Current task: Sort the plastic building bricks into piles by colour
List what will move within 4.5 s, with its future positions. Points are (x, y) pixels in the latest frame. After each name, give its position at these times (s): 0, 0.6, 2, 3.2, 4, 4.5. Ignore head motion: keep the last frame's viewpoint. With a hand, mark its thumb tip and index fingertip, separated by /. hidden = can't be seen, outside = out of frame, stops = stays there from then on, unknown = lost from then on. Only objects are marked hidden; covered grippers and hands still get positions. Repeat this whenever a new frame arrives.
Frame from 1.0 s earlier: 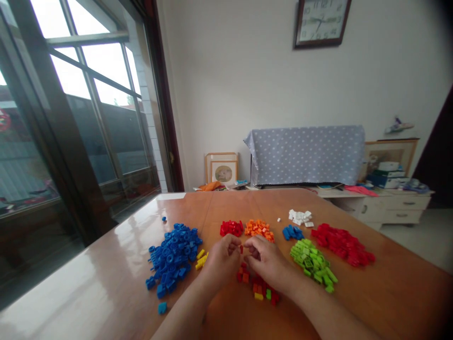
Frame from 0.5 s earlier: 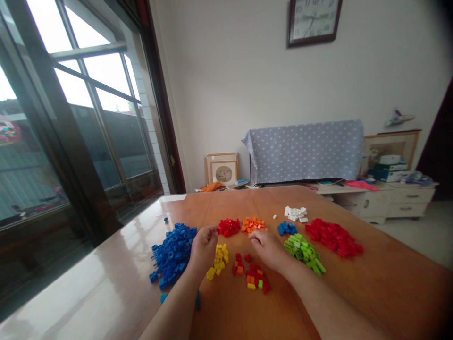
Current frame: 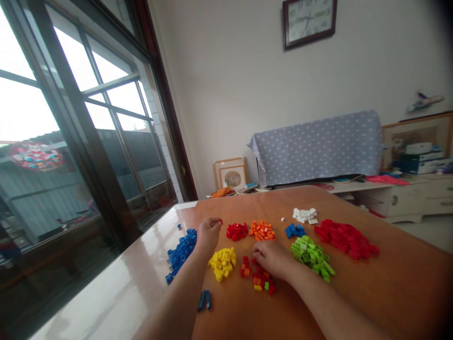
left hand: (221, 224)/(221, 221) (230, 225)/(230, 225) (228, 231)/(227, 234) (240, 232)/(241, 231) (229, 223)/(229, 224) (231, 222)/(232, 225)

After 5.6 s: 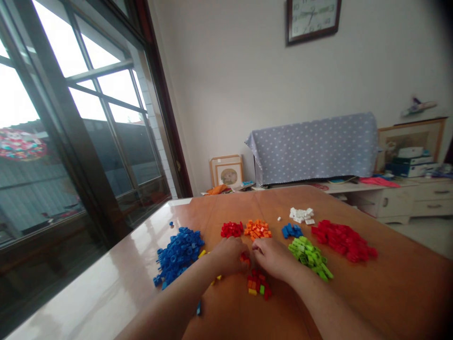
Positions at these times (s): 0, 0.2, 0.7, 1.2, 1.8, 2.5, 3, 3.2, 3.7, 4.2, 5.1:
small red brick: (244, 257) (245, 250) (244, 250) (244, 250) (244, 250) (243, 250) (239, 241) hidden hidden hidden hidden
left hand: (247, 268)/(247, 261) (248, 257)/(248, 255) (241, 243)/(244, 246) (223, 227)/(223, 224) (226, 225)/(228, 220) (238, 251)/(249, 246) (237, 246)/(241, 247) (228, 235)/(229, 235) (232, 241)/(233, 241) (239, 244)/(242, 245) (228, 228)/(229, 223)
right hand: (257, 250)/(256, 255) (258, 250)/(255, 253) (257, 250)/(257, 254) (257, 251)/(257, 254) (257, 250)/(256, 253) (258, 250)/(259, 255) (257, 250)/(257, 253) (258, 249)/(258, 253) (258, 248)/(258, 253) (263, 232)/(262, 238) (262, 233)/(262, 238)

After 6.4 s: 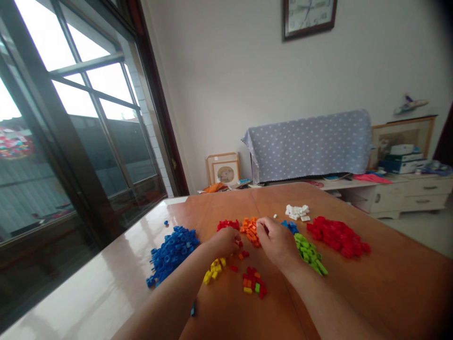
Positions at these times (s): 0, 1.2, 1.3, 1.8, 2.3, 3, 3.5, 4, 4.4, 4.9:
small red brick: (246, 254) (246, 254) (246, 254) (246, 254) (246, 254) (246, 254) (246, 254) (244, 254) (240, 244) (237, 243)
small red brick: (234, 269) (234, 269) (234, 269) (234, 269) (234, 269) (234, 269) (234, 269) (234, 268) (234, 244) (234, 244)
left hand: (236, 250)/(238, 247) (242, 247)/(244, 249) (241, 245)/(243, 248) (219, 225)/(219, 227) (219, 225)/(220, 226) (219, 218)/(223, 216) (231, 259)/(237, 254) (231, 270)/(234, 271) (232, 251)/(236, 250) (235, 249)/(239, 246)
right hand: (261, 225)/(258, 228) (260, 225)/(257, 229) (260, 225)/(257, 229) (261, 226)/(257, 229) (260, 226)/(256, 229) (260, 225)/(257, 230) (251, 249)/(247, 248) (247, 255)/(244, 257) (237, 246)/(239, 246) (233, 246)/(236, 246)

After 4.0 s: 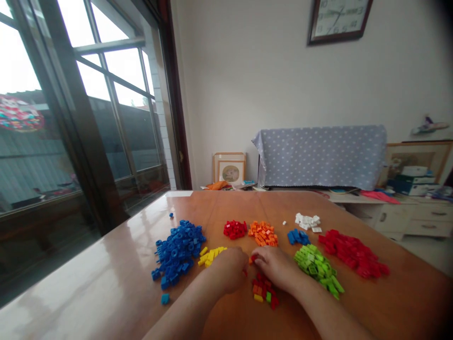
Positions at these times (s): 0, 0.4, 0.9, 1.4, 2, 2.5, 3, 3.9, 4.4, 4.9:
small red brick: (254, 258) (252, 247) (251, 246) (257, 248) (263, 246) (257, 249) (243, 231) hidden hidden hidden
small red brick: (245, 272) (248, 247) (248, 247) hidden hidden hidden hidden hidden hidden hidden
left hand: (242, 274)/(244, 274) (244, 254)/(248, 253) (247, 253)/(251, 250) unknown
right hand: (258, 260)/(253, 262) (250, 249)/(251, 250) (249, 250)/(250, 249) (254, 254)/(254, 253) (261, 249)/(261, 250) (255, 253)/(254, 253) (242, 236)/(241, 237) (247, 237)/(241, 233) (249, 243)/(245, 244) (243, 240)/(242, 242)

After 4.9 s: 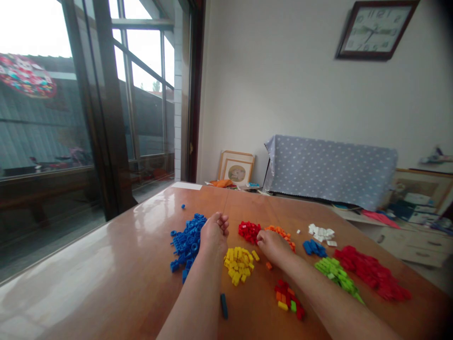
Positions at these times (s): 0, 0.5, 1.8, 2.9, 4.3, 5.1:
small orange brick: (269, 265) (269, 265) (269, 265) (269, 265) (287, 239) hidden
right hand: (261, 242)/(260, 244) (257, 242)/(256, 243) (262, 245)/(263, 246) (253, 243)/(261, 245) (287, 242)/(285, 245) (292, 262)/(291, 263)

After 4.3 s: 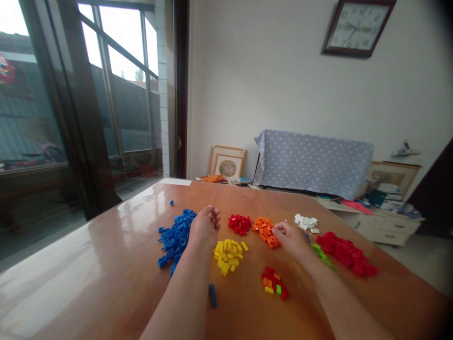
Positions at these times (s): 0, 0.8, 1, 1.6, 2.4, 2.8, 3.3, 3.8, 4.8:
right hand: (274, 232)/(272, 235) (278, 251)/(277, 252) (278, 278)/(273, 267) (273, 270)/(274, 266) (279, 269)/(277, 270) (270, 264)/(269, 261) (262, 268)/(259, 261) (261, 271)/(263, 263) (268, 262)/(262, 258)

